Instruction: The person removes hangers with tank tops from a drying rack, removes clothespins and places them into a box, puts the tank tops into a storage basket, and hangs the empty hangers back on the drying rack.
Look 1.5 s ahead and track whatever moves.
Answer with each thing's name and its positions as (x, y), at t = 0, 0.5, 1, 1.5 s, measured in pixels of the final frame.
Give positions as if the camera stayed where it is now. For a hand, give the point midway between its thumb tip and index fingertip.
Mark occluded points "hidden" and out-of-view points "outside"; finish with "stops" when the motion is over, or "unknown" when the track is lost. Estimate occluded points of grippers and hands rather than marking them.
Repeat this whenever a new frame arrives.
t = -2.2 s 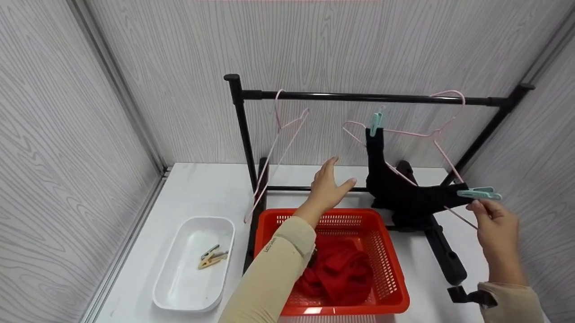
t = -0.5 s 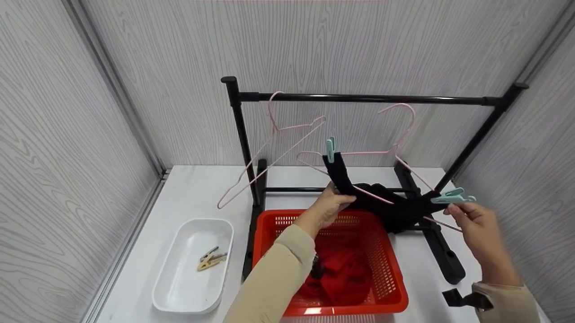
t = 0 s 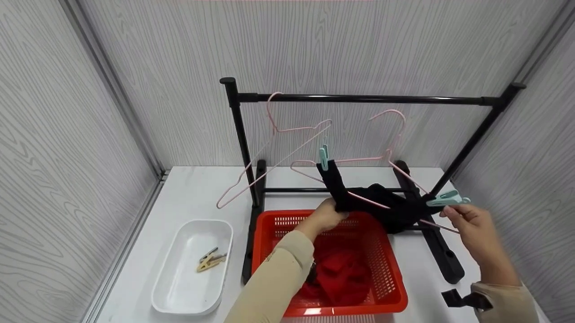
pink wire hanger: (387, 159) (395, 153) (402, 145) (409, 140)
black tank top: (376, 203) (374, 203) (365, 199) (361, 198)
teal clothespin: (323, 157) (328, 147) (334, 137) (339, 129)
teal clothespin: (447, 199) (449, 197) (454, 195) (457, 192)
left hand: (345, 205) (338, 184) (338, 171) (338, 174)

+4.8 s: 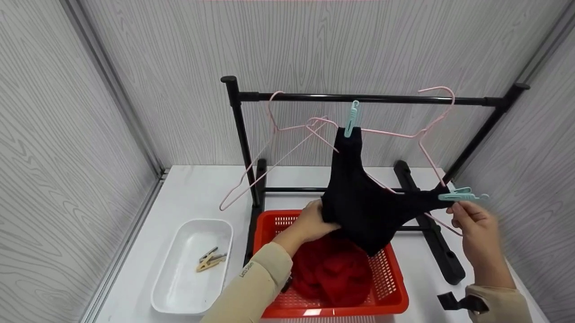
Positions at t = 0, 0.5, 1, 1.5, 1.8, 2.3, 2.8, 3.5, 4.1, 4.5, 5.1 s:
pink wire hanger: (419, 137) (416, 139) (410, 143) (405, 146) (405, 147) (408, 146) (414, 142) (414, 142) (404, 149) (397, 154) (396, 156)
black tank top: (366, 210) (362, 212) (358, 213) (357, 215) (358, 216) (358, 213) (360, 208) (358, 214) (351, 225) (347, 230) (346, 231)
teal clothespin: (351, 120) (348, 124) (343, 129) (340, 135) (340, 136) (344, 134) (349, 128) (348, 128) (338, 138) (331, 146) (330, 148)
teal clothespin: (459, 195) (457, 196) (454, 198) (451, 199) (451, 200) (454, 199) (458, 197) (457, 197) (451, 201) (446, 203) (446, 204)
left hand: (335, 208) (318, 213) (316, 208) (323, 204) (324, 203) (328, 191) (326, 172) (331, 176) (323, 204) (321, 214) (311, 222)
right hand: (445, 201) (444, 203) (440, 204) (439, 207) (439, 208) (442, 206) (445, 204) (444, 205) (439, 208) (436, 210) (434, 212)

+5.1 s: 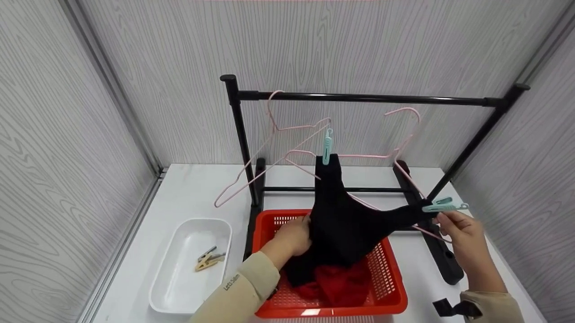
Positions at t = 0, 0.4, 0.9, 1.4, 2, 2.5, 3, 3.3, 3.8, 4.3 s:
pink wire hanger: (394, 157) (392, 159) (390, 161) (387, 164) (381, 170) (382, 171) (379, 173) stops
black tank top: (342, 231) (342, 233) (341, 234) (339, 235) (335, 240) stops
teal clothespin: (327, 148) (325, 150) (323, 153) (321, 156) (315, 159) (316, 160) (313, 164) (311, 166) (306, 166) (303, 163)
teal clothespin: (442, 205) (441, 206) (439, 208) (437, 210) (434, 213) stops
left hand: (308, 222) (304, 220) (303, 190) (310, 160) (312, 154) (314, 156) (314, 164) (311, 164) (306, 160) (305, 162)

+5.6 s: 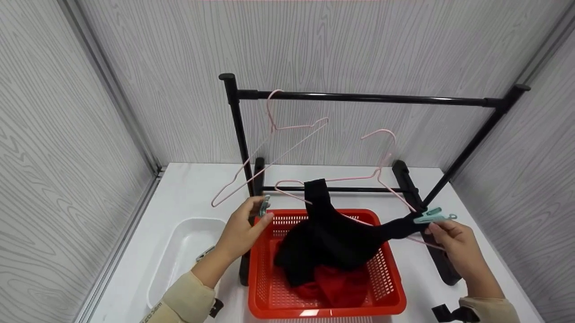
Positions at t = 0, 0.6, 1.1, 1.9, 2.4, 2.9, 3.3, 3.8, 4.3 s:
teal clothespin: (263, 208) (233, 231) (215, 238) (205, 251) (203, 253) (200, 259) (197, 264) (194, 271) (194, 271)
left hand: (267, 203) (239, 225) (217, 236) (202, 252) (204, 255) (206, 247) (224, 240) (251, 225) (289, 204)

